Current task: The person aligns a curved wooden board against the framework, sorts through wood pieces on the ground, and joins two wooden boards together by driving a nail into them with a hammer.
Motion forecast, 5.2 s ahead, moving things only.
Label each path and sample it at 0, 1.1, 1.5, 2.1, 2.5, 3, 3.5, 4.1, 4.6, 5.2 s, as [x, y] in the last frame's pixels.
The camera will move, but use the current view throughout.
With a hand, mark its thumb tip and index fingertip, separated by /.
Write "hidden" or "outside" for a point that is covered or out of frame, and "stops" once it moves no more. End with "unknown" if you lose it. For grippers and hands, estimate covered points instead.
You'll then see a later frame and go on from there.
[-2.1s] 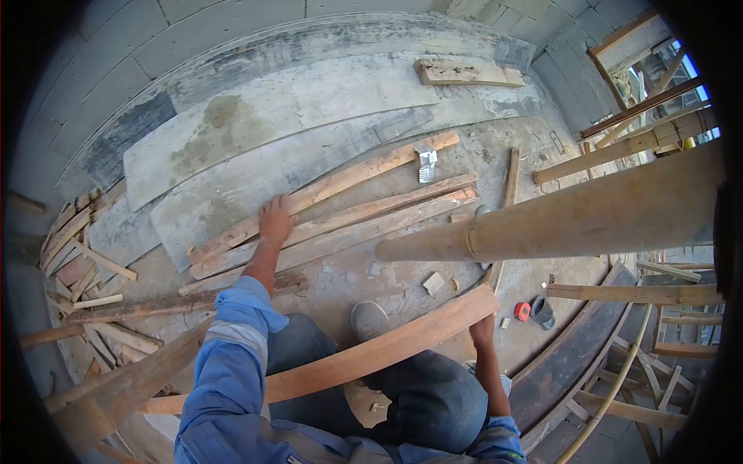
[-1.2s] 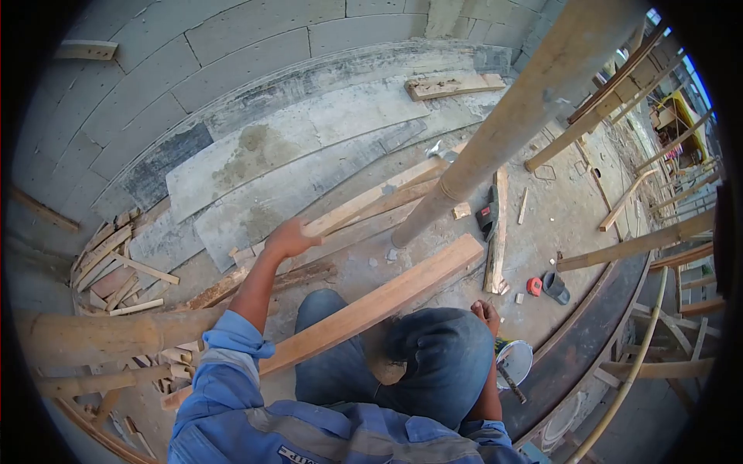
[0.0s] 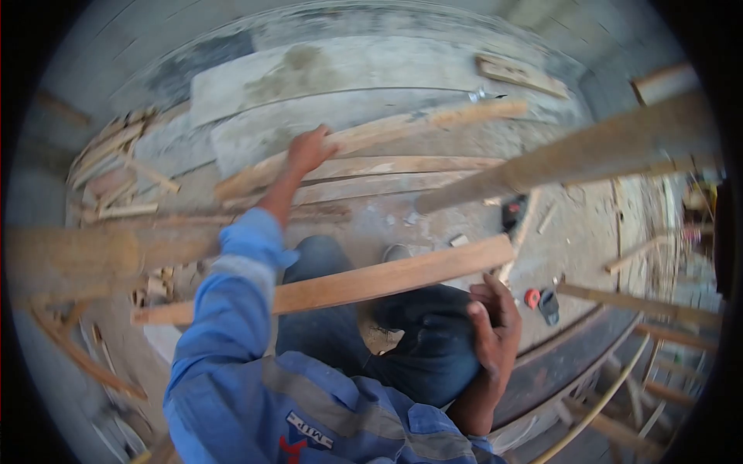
long reddish wooden beam: [331, 290] [331, 290] [331, 290] [331, 290] [331, 290] [331, 290] [331, 290] [331, 290] [331, 290] [232, 307]
rough orange-tan plank: [371, 132] [362, 152] stops
cement-stained plank: [366, 188] [349, 151] [364, 154] [364, 154] [369, 154] [357, 188] [342, 178] [345, 179] [291, 189] [291, 189]
left hand: [334, 143]/[324, 128] [333, 152]/[333, 143] [330, 223]/[332, 206] [350, 180]/[345, 155] [348, 168]/[342, 144] [354, 201]/[341, 179] [352, 190]/[337, 164] [347, 196]/[337, 164] [343, 233]/[338, 204] [306, 323]/[285, 285]
right hand: [471, 305]/[486, 280] [465, 293]/[475, 271] [465, 282]/[477, 260] [466, 282]/[479, 261] [469, 291]/[483, 268] [472, 295]/[480, 270] [477, 277]/[476, 257] [466, 242]/[465, 226] [397, 273]/[398, 226] [106, 267]/[90, 206]

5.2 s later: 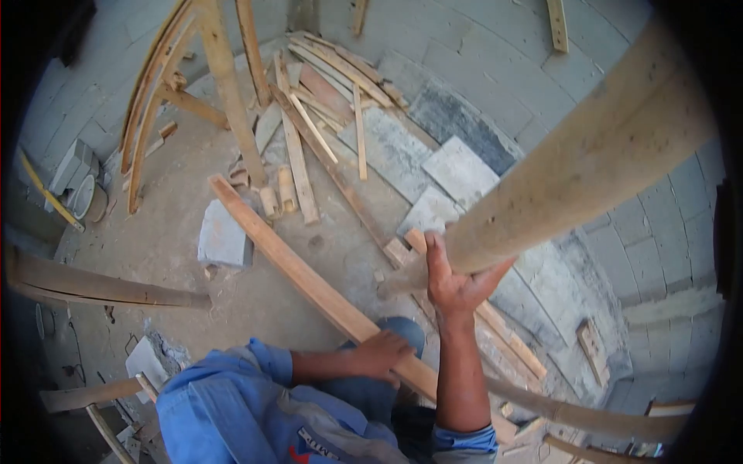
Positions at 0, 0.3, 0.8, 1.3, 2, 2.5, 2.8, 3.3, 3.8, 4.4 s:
long reddish wooden beam: [342, 316] [352, 300] [331, 277] [269, 258] [249, 213] [249, 213] [249, 213] [249, 213] [258, 209] [258, 190]
left hand: [395, 388]/[409, 355] [397, 355]/[409, 324] [358, 311]/[369, 284] [318, 269]/[311, 249] [312, 185]/[302, 173] [315, 170]/[296, 150] [315, 173]/[296, 150] [311, 181]/[300, 161] [282, 230]/[283, 226] [315, 163]/[302, 156]
right hand: [428, 241]/[500, 223] [430, 237]/[498, 221] [430, 241]/[491, 219] [432, 234]/[499, 214] [473, 260]/[510, 243] [490, 293]/[513, 269] [482, 291]/[502, 247] [493, 296]/[504, 257] [466, 278]/[497, 262] [356, 151]/[360, 158]

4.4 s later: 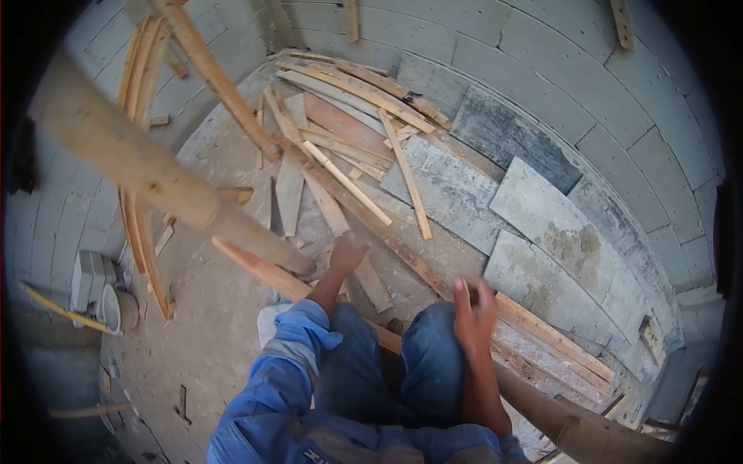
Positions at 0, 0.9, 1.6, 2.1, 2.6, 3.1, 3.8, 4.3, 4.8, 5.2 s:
pale slat with cross piece: [366, 92] [349, 92] [321, 121] stops
weathered plank with splintered end: hidden [368, 83] [367, 86] [369, 89] [374, 78] [364, 84] [362, 122] [361, 128] stops
brown plank with black strap: [392, 87] [392, 87] [392, 87] [392, 87] [392, 87] [392, 87] [392, 87] [393, 86] [372, 60] [368, 89]
left hand: [371, 245]/[350, 232] [385, 224]/[351, 214] [386, 225]/[351, 215] [387, 227]/[352, 216] [387, 227]/[353, 215] [385, 225]/[356, 215] [385, 225]/[356, 218] [384, 225]/[358, 220] stops
right hand: [456, 285]/[458, 286] [389, 128]/[402, 119] [409, 116]/[424, 119] [406, 119]/[426, 119] [405, 93]/[416, 102] [370, 110]/[381, 117] [381, 184]/[396, 168] [425, 121]/[439, 123] [408, 60]/[410, 61] [397, 143]/[408, 139]

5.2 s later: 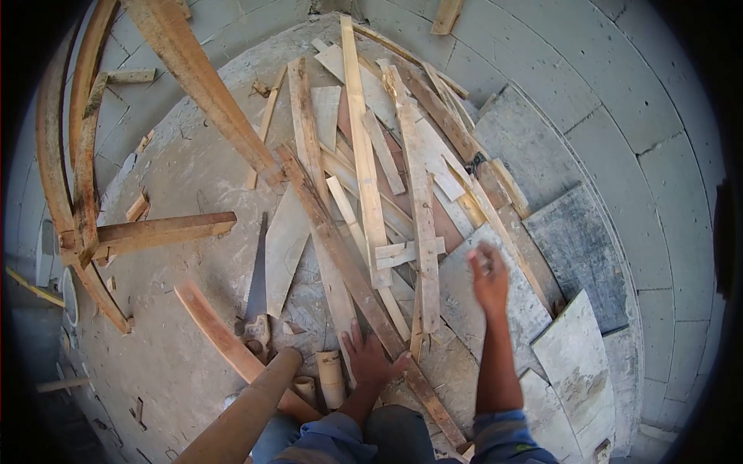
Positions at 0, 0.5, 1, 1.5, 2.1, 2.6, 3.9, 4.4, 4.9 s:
long reddish wooden beam: [298, 408] [298, 408] [298, 408] [298, 408] [298, 408] [298, 408] outside [397, 450] [379, 443]
weathered plank with splintered end: [420, 191] [421, 179] [468, 226] [537, 383] [528, 389] hidden hidden hidden outside
left hand: [407, 355]/[376, 338] [407, 355]/[378, 341] [408, 359]/[378, 342] [423, 396]/[411, 357] outside/[489, 435] [402, 453]/[387, 417] outside outside outside
right hand: [471, 252]/[486, 243] [415, 300]/[433, 278] [451, 387]/[476, 357] outside outside unknown

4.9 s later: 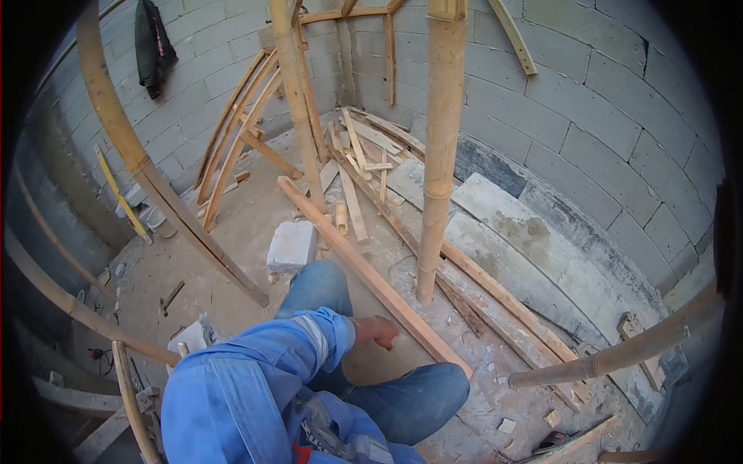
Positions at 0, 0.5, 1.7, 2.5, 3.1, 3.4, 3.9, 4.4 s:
long reddish wooden beam: [369, 276] [369, 276] [369, 276] [369, 276] [384, 292] [394, 298] [418, 365] [418, 365]
short whitish-stained wooden board: [575, 443] [575, 443] [575, 443] [521, 423] [518, 437] [521, 445] [521, 460] [497, 430]
left hand: [391, 351]/[393, 338] [390, 360]/[393, 343] [416, 372]/[421, 360] [426, 374]/[433, 359] [435, 362]/[452, 348] [443, 371]/[459, 355] outside [459, 414]/[476, 410]
right hand: [508, 444]/[505, 451] [507, 442]/[505, 446] [451, 440]/[447, 442] [477, 414]/[476, 420] [471, 426]/[485, 450] [470, 441]/[490, 462] outside outside

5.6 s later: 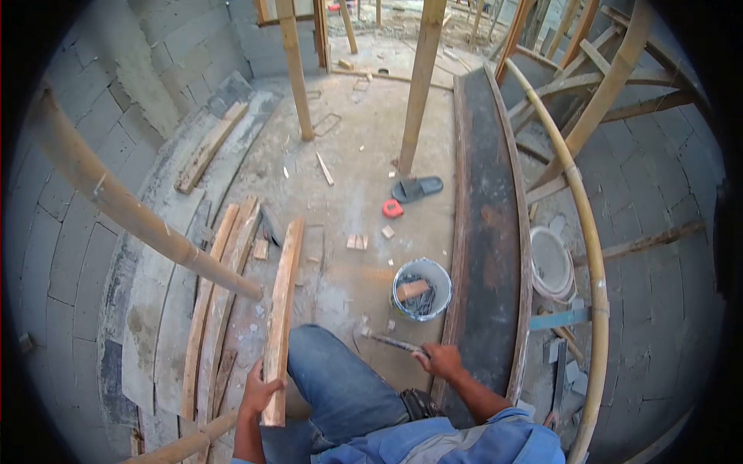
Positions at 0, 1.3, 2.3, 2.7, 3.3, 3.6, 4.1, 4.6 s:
short whitish-stained wooden board: [282, 313] [318, 301] [309, 346] [308, 358] [311, 359] [316, 346] stops
claw hammer: [395, 342] [393, 339] [393, 339] [393, 339] [388, 334] [380, 338] [397, 351] [391, 351]
steel nail: hidden hidden [290, 366] [291, 392] [299, 423] hidden hidden hidden
left hand: [286, 384]/[274, 356] [299, 382]/[287, 365] [301, 408]/[286, 402] [292, 390]/[295, 389] [296, 420]/[298, 416] [297, 412]/[296, 407] [301, 408]/[301, 408] [302, 411]/[304, 408]
right hand: [417, 356]/[426, 351] [416, 299]/[421, 296] [301, 368]/[301, 366] [319, 376]/[319, 371] [397, 348]/[396, 334] [393, 350]/[398, 340] [406, 362]/[406, 358] [391, 356]/[391, 352]

